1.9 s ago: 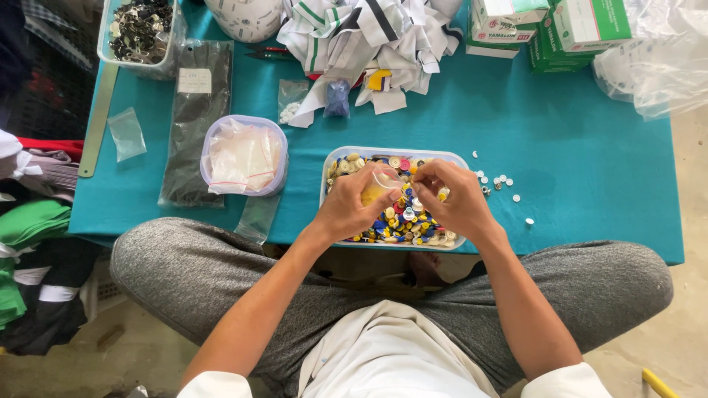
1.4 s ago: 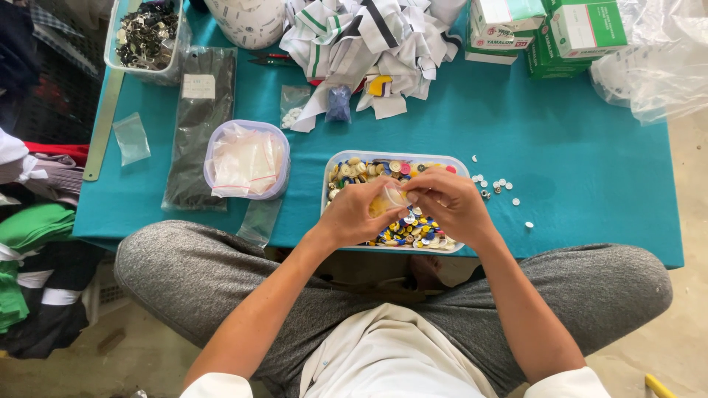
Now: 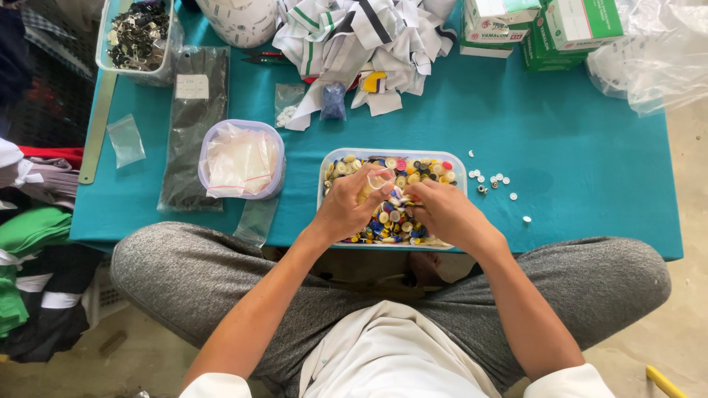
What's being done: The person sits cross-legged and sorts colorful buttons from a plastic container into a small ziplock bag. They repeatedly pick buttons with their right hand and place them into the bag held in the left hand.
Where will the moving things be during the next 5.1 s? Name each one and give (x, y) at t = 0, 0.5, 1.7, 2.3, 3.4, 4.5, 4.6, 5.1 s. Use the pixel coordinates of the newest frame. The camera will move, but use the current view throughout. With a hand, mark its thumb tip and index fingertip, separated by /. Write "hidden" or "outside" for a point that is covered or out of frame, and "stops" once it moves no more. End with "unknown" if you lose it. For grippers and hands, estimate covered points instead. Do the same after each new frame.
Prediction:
small clear ziplock bag of yellow buttons: (375, 185) (376, 186) (380, 191) (384, 199) (368, 172) (371, 178) stops
left hand: (391, 187)/(393, 180) (392, 189)/(394, 182) (402, 202)/(394, 181) (405, 210)/(398, 192) (387, 185)/(375, 164) (391, 188)/(377, 170) stops
right hand: (414, 213)/(407, 195) (414, 188)/(402, 176) (419, 185)/(407, 176) (404, 197)/(394, 190) (419, 188)/(403, 173) (425, 180)/(410, 176) (416, 190)/(401, 186) (401, 205)/(396, 202)

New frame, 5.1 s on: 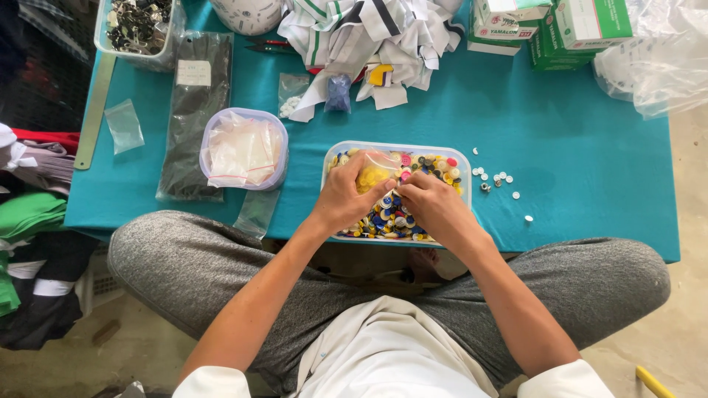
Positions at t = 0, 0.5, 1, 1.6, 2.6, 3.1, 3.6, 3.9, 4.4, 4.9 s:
small clear ziplock bag of yellow buttons: (376, 171) (378, 173) (379, 172) (387, 188) (382, 180) (374, 169) (354, 170) stops
left hand: (394, 182)/(381, 168) (396, 183)/(383, 170) (396, 183)/(384, 167) (409, 200)/(401, 175) (403, 187)/(394, 184) (393, 169)/(388, 175) (371, 161)/(369, 172) (374, 162)/(372, 170) stops
right hand: (404, 200)/(399, 197) (419, 180)/(413, 168) (422, 181)/(416, 169) (413, 179)/(401, 169) (416, 200)/(410, 184) (421, 196)/(413, 187) (428, 192)/(417, 193) (431, 193)/(420, 188) (431, 184)/(421, 174) (435, 184)/(426, 174)

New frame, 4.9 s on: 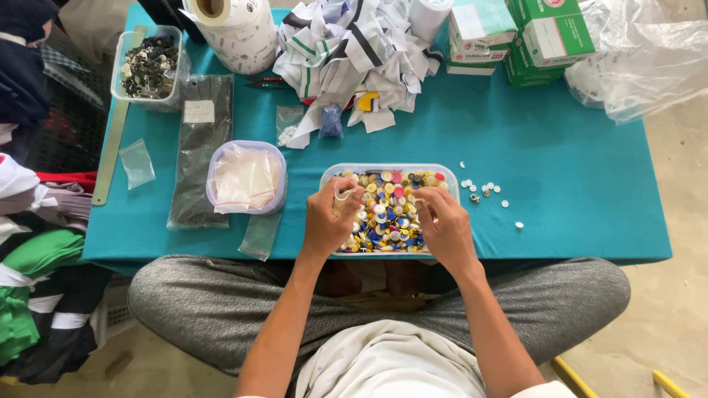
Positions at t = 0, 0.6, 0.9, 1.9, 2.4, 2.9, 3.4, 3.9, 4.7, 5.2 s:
small clear ziplock bag of yellow buttons: (343, 197) (350, 200) (350, 200) (351, 199) (352, 199) (353, 199) (356, 200) (356, 201) (358, 202) (384, 218)
left hand: (361, 187)/(358, 192) (371, 193)/(364, 194) (372, 193)/(365, 193) (371, 192)/(366, 193) (372, 194)/(366, 193) (374, 194)/(367, 196) (376, 196)/(368, 197) (375, 196)/(369, 198) (378, 200)/(371, 195) (402, 222)/(392, 212)
right hand: (421, 203)/(411, 194) (407, 229)/(396, 225) (408, 225)/(398, 223) (409, 213)/(401, 211) (410, 215)/(401, 204) (411, 213)/(405, 207) (407, 231)/(404, 226) (398, 239)/(385, 221) (416, 208)/(413, 197) (408, 202)/(408, 192)

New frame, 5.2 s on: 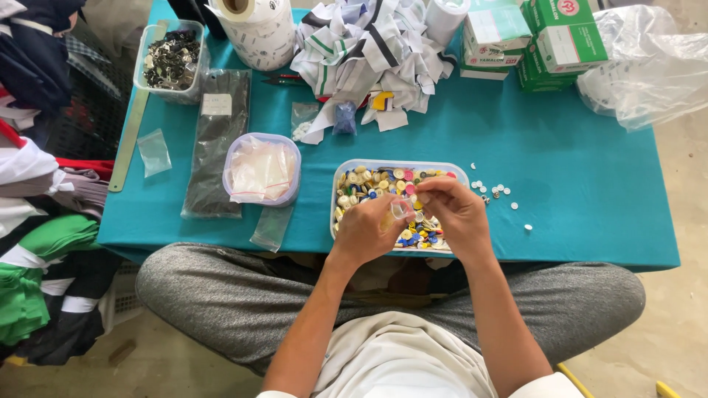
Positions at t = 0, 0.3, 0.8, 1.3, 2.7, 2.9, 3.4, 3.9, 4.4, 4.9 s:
small clear ziplock bag of yellow buttons: (395, 212) (392, 212) (392, 213) (392, 204) (381, 190) (379, 189) (380, 188) (376, 186) (376, 186) (373, 194)
left hand: (413, 216)/(403, 206) (409, 218)/(403, 206) (417, 221)/(398, 215) (413, 216)/(403, 197) (397, 204)/(381, 193) (396, 199)/(381, 190) (393, 200)/(379, 188) (386, 190)/(374, 182) (385, 191)/(376, 186) (397, 201)/(378, 175)
right hand: (420, 197)/(420, 186) (407, 196)/(404, 187) (399, 201)/(397, 191) (403, 204)/(401, 198) (408, 186)/(406, 187) (410, 182)/(406, 178) (424, 176)/(414, 173) (411, 193)/(403, 175) (403, 199)/(402, 179) (413, 190)/(407, 182)

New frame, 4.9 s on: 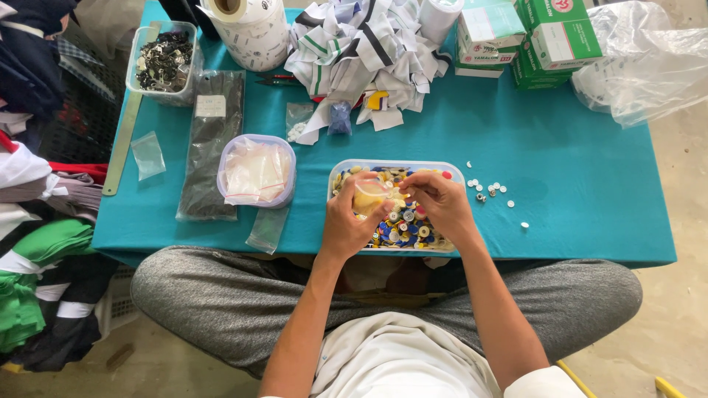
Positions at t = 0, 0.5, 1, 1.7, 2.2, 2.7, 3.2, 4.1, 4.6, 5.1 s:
left hand: (394, 202)/(375, 176) (398, 205)/(382, 183) (403, 209)/(390, 190) (382, 191)/(371, 176) stops
right hand: (410, 190)/(404, 182) (405, 192)/(400, 184) (403, 192)/(394, 182) (379, 228)/(379, 212) (397, 193)/(395, 176) (417, 188)/(406, 191) (399, 194)/(395, 181) (386, 202)/(384, 186) (379, 197)/(380, 181) (375, 205)/(374, 190)

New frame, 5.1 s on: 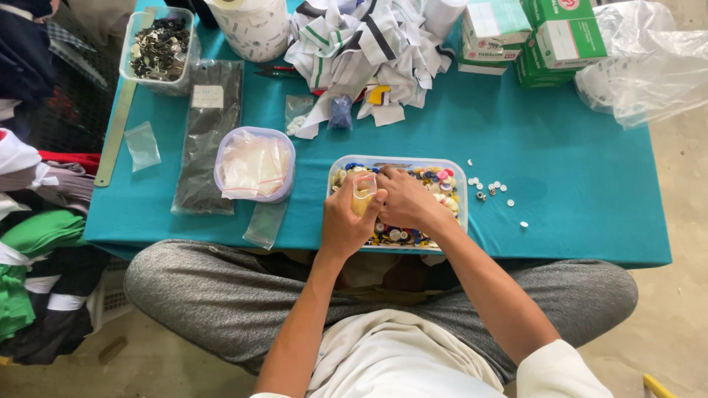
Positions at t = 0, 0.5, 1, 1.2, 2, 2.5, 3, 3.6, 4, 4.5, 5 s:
small clear ziplock bag of yellow buttons: (363, 193) (363, 194) (358, 192) (359, 191) (359, 193) (359, 193) (365, 199) (378, 206) (380, 203) (372, 201) (371, 200)
left hand: (385, 190)/(373, 178) (385, 191)/(373, 176) (381, 188)/(368, 180) (380, 188)/(369, 181) (382, 190)/(371, 183) (383, 191)/(371, 185) (388, 194)/(376, 182) (402, 213)/(388, 191) (401, 206)/(390, 192) (393, 201)/(383, 188) (391, 200)/(382, 187)
right hand: (374, 203)/(373, 187) (369, 220)/(370, 207) (377, 215)/(368, 205) (396, 214)/(388, 199) (448, 205)/(427, 193) (437, 215)/(427, 203) (430, 208)/(421, 201) (424, 197)/(427, 182) (421, 191)/(412, 184) (412, 210)/(400, 207) (430, 200)/(421, 190)

